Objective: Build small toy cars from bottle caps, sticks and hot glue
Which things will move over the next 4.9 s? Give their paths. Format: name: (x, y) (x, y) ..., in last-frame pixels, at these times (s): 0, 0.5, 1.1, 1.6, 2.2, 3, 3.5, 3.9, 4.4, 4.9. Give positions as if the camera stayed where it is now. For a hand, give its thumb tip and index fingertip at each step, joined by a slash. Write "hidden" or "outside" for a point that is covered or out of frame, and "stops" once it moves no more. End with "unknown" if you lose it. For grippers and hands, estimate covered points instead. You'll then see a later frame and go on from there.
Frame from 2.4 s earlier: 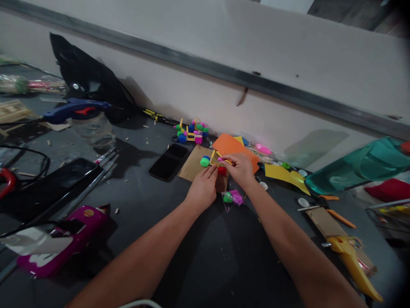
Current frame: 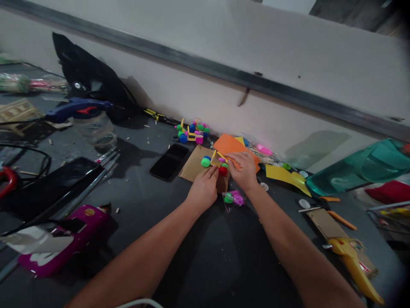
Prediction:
clear bag of green and pink pieces: (234, 198) (234, 198) (234, 198) (234, 198) (234, 198) (234, 198) (234, 198) (234, 198) (237, 201) (181, 201)
left hand: (214, 184)/(222, 169) (208, 173)/(212, 173) (219, 180)/(218, 183) (226, 191)/(227, 193) (222, 190)/(230, 179) (217, 180)/(213, 193) (192, 164)/(199, 169) (216, 175)/(219, 172) (220, 185)/(227, 178) (280, 277)/(283, 268)
right hand: (230, 160)/(224, 157) (215, 176)/(214, 180) (239, 175)/(234, 178) (227, 169)/(223, 179) (230, 189)/(224, 189) (279, 168)/(275, 166) (225, 228)/(225, 236) (254, 209)/(246, 197) (243, 202)/(237, 196) (196, 210)/(192, 201)

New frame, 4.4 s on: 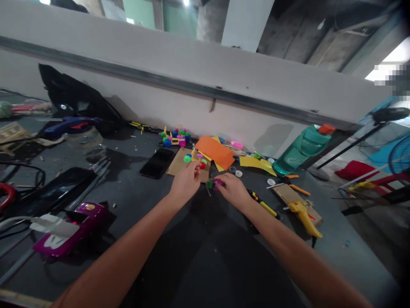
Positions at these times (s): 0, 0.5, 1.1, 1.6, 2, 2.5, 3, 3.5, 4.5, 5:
clear bag of green and pink pieces: (214, 184) (168, 188) (172, 188) stops
thin short yellow stick: hidden (223, 182) (222, 203) (221, 218) stops
white straw: (275, 186) (275, 186) (275, 186) (275, 186) (275, 186) (275, 186) (275, 186) (275, 186) (242, 189) (225, 191)
left hand: (198, 172)/(203, 166) (231, 212)/(235, 209) (210, 208)/(212, 213) (217, 203)/(222, 202) (221, 207)/(215, 223) (214, 204)/(213, 207) (231, 226)/(226, 242) (210, 200)/(213, 202) (211, 205)/(217, 206) (208, 189)/(213, 198)
right hand: (218, 184)/(214, 181) (180, 193)/(177, 188) (227, 191)/(220, 186) (219, 208)/(215, 210) (217, 196)/(209, 192) (237, 193)/(234, 202) (234, 213)/(222, 199) (222, 205)/(219, 216) (262, 181)/(263, 182) (239, 174)/(240, 178)

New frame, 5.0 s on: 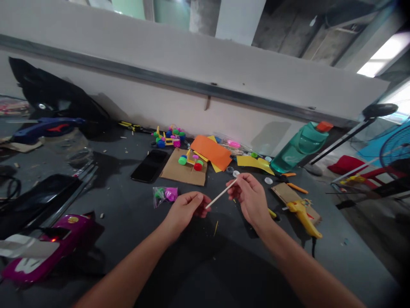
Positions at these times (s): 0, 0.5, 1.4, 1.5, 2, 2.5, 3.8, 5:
white straw: (222, 193) (226, 191) (215, 181) (207, 176) (208, 176) (228, 193) (223, 193) (223, 197)
left hand: (204, 194)/(210, 203) (212, 203)/(210, 213) (203, 194)/(201, 202) (197, 189)/(197, 197) (197, 189)/(197, 196) (211, 205)/(209, 217) stops
right hand: (236, 177)/(238, 181) (236, 183)/(237, 182) (217, 203)/(217, 199) (213, 223)/(215, 218) (216, 232)/(213, 232) (219, 196)/(217, 201) (215, 201)/(215, 206) (218, 197)/(216, 200)

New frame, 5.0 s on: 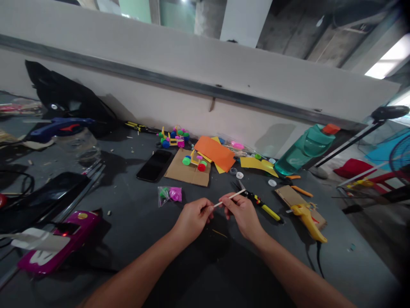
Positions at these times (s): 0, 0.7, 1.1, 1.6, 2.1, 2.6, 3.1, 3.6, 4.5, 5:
bottle-cap toy car with yellow stick frame: (195, 162) (195, 162) (195, 162) (193, 162) (197, 173) (207, 204) stops
left hand: (213, 207)/(214, 214) (212, 203)/(214, 198) (214, 209)/(211, 220) (201, 197)/(204, 200) (191, 188)/(194, 180) (205, 195)/(205, 190) (204, 196)/(207, 191) stops
right hand: (223, 197)/(221, 201) (230, 195)/(226, 198) (225, 193)/(226, 202) (204, 171)/(208, 163) (203, 181)/(207, 178) (207, 221)/(217, 213) (215, 202)/(210, 194) (217, 200)/(209, 194) (218, 200)/(209, 195) (227, 196)/(219, 188)

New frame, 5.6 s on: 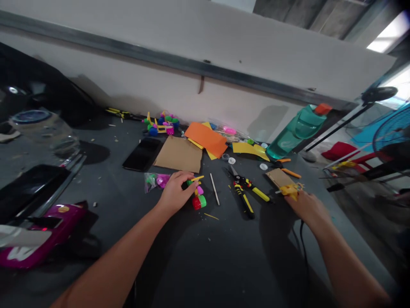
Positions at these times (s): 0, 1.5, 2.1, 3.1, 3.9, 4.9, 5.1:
yellow hot glue gun: (291, 192) (223, 194) stops
right hand: (287, 197)/(295, 199) (219, 203)/(217, 205) (220, 203)/(219, 206) stops

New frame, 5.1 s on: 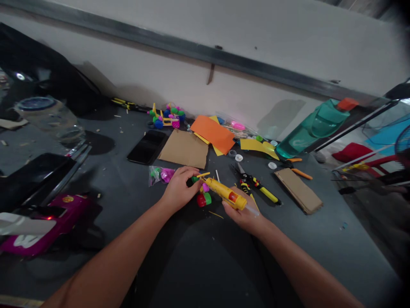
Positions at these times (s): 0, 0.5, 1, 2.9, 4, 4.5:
yellow hot glue gun: (227, 194) (228, 195) (230, 195) (311, 197) (310, 205) (310, 205)
right hand: (224, 203)/(227, 204) (226, 202)/(228, 204) (227, 202)/(228, 202) (306, 197)/(318, 201) (207, 179)/(207, 178) (286, 191)/(296, 192)

